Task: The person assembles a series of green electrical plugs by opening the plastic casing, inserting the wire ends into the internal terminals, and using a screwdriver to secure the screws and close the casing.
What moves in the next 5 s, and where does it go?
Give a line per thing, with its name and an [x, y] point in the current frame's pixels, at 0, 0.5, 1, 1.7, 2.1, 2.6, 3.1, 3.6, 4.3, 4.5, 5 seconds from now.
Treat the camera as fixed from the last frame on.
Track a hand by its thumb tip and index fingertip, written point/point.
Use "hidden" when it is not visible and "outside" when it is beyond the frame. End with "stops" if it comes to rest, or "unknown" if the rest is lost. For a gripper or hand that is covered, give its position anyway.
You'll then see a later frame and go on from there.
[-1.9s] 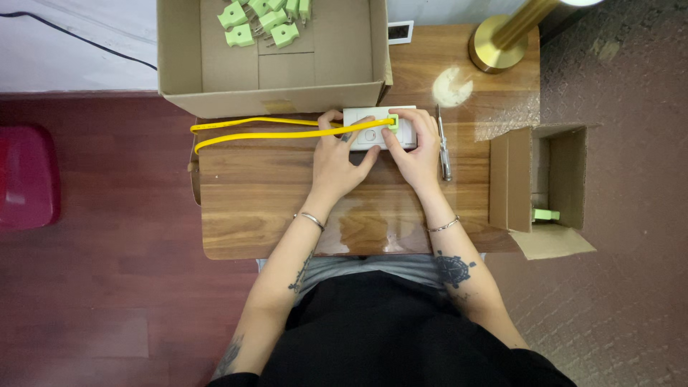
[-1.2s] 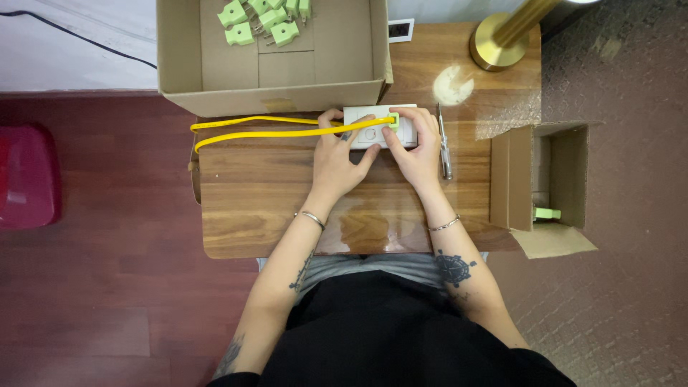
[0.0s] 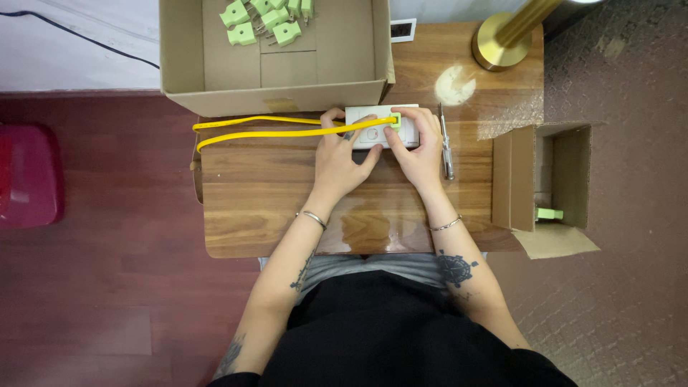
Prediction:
left hand: [381, 149]/[375, 118] [381, 148]/[376, 117] [380, 148]/[376, 118] [382, 147]/[373, 132] [383, 147]/[373, 133] [382, 147]/[374, 134] [383, 148]/[376, 132] [383, 148]/[357, 108] [383, 148]/[362, 109] stops

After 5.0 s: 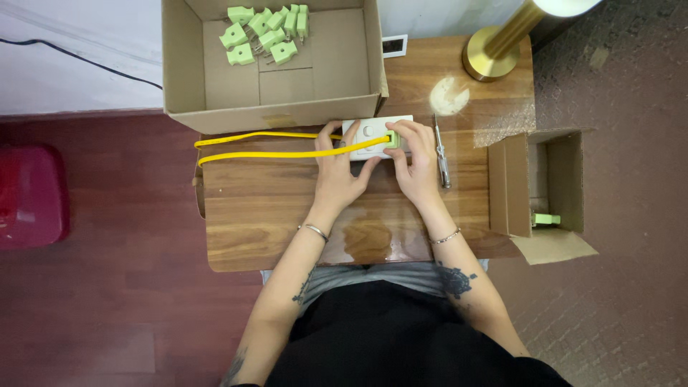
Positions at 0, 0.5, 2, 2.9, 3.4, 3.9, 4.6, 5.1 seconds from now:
green plug casing base: [392, 140] [390, 169] [383, 185] [383, 185] stops
green plug casing cover: [392, 139] [390, 168] [383, 184] [383, 184] stops
yellow cable: [267, 155] [265, 167] [263, 175] stops
clear-handled screwdriver: [441, 156] [441, 156] [448, 151] [392, 169] [389, 170] [384, 176] [385, 178] [383, 184]
left hand: [379, 159]/[360, 123] [382, 205]/[375, 203] [382, 196]/[379, 181] stops
right hand: [385, 146]/[388, 124] [385, 181]/[393, 161] [448, 164]/[461, 166] [397, 172]/[401, 165] [382, 177]/[394, 165] [383, 180]/[380, 176] [379, 185]/[384, 176] [376, 199]/[382, 171]

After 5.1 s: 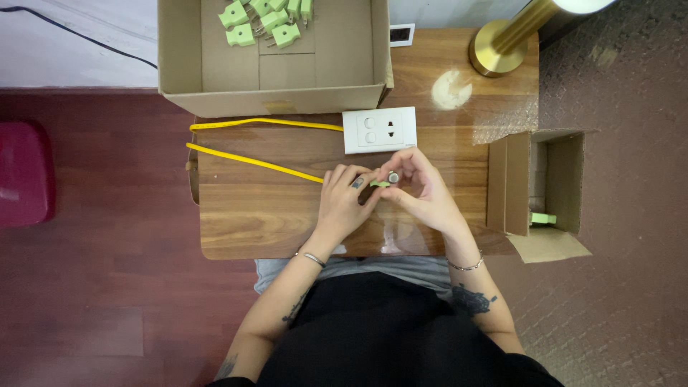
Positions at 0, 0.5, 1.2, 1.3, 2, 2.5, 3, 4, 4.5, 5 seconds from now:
clear-handled screwdriver: [390, 178] [392, 170] [396, 171] [394, 171] [394, 171] [399, 176] [394, 169] [389, 173] [392, 175] [417, 171]
right hand: [377, 193]/[385, 165] [398, 170]/[380, 166] [402, 175]/[387, 166] [408, 169]/[384, 165] [399, 170]/[384, 167] [382, 185]/[393, 171] [402, 169]/[381, 159] [386, 182]/[382, 155] [382, 180]/[387, 169] [412, 172]/[417, 161]

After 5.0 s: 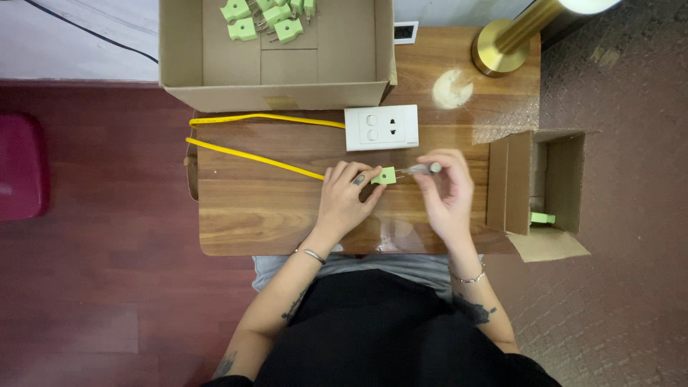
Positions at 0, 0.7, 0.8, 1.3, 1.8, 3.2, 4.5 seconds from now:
green plug casing base: [385, 176] [386, 176] [386, 176] [385, 177] [385, 176] [382, 190] [380, 192]
green plug casing cover: [385, 175] [386, 175] [386, 175] [385, 176] [385, 175] [382, 189] [390, 178]
clear-handled screwdriver: [419, 169] [448, 144] stops
metal plug prong: [400, 170] [400, 170] [400, 170] [400, 171] [400, 171] [398, 186] hidden
metal plug prong: [400, 177] [401, 177] [401, 178] [400, 178] [400, 178] [398, 193] hidden
left hand: [381, 188]/[380, 173] [382, 188]/[381, 172] [382, 187]/[381, 171] [382, 189]/[382, 169] [383, 188]/[381, 169] [363, 199]/[367, 183] [357, 194]/[362, 191]
right hand: [414, 170]/[419, 158] [447, 158]/[454, 155] [448, 158]/[451, 154] [417, 174]/[413, 168] [410, 173]/[406, 168] [386, 199]/[387, 182] [394, 189]/[395, 168]

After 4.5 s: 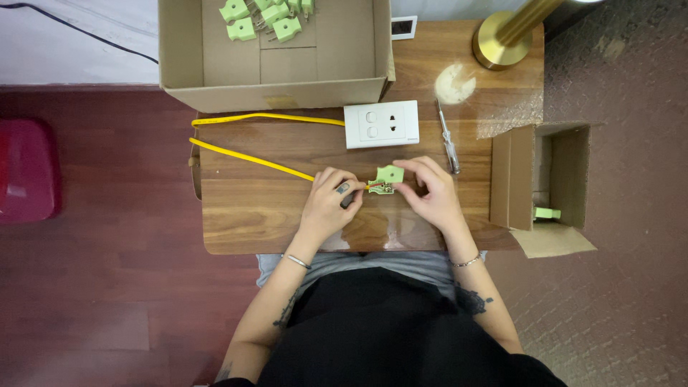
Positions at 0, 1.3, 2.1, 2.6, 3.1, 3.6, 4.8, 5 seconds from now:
green plug casing cover: [390, 174] [393, 166] [402, 158] stops
metal plug prong: hidden [398, 190] [399, 189] [399, 189] [399, 190] [398, 190] [401, 175] [400, 175]
right hand: [394, 185]/[396, 164] [402, 171]/[394, 164] [410, 171]/[404, 165] [401, 182]/[400, 181] [406, 177]/[406, 177] [403, 178]/[404, 176] [407, 180]/[411, 183] [407, 180]/[409, 181]

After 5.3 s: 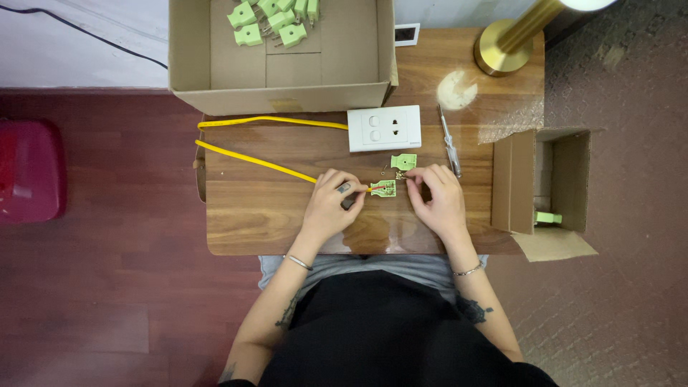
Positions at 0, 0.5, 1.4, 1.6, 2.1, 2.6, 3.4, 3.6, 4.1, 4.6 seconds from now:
metal plug prong: [401, 177] hidden hidden hidden hidden hidden [402, 178] [401, 177] [396, 190] [398, 190]
left hand: [362, 194]/[364, 192] [352, 197]/[357, 194] [368, 172]/[378, 165] [373, 167]/[383, 158] [363, 169]/[372, 160] [365, 180]/[374, 169] [383, 196]/[384, 179] stops
right hand: [408, 181]/[407, 178] [394, 197]/[395, 184] [394, 197]/[395, 183] [393, 197]/[394, 182] [394, 196]/[394, 183] [394, 197]/[395, 182] [410, 182]/[410, 181] [410, 183]/[410, 182] [400, 193]/[401, 192] [408, 182]/[407, 180]

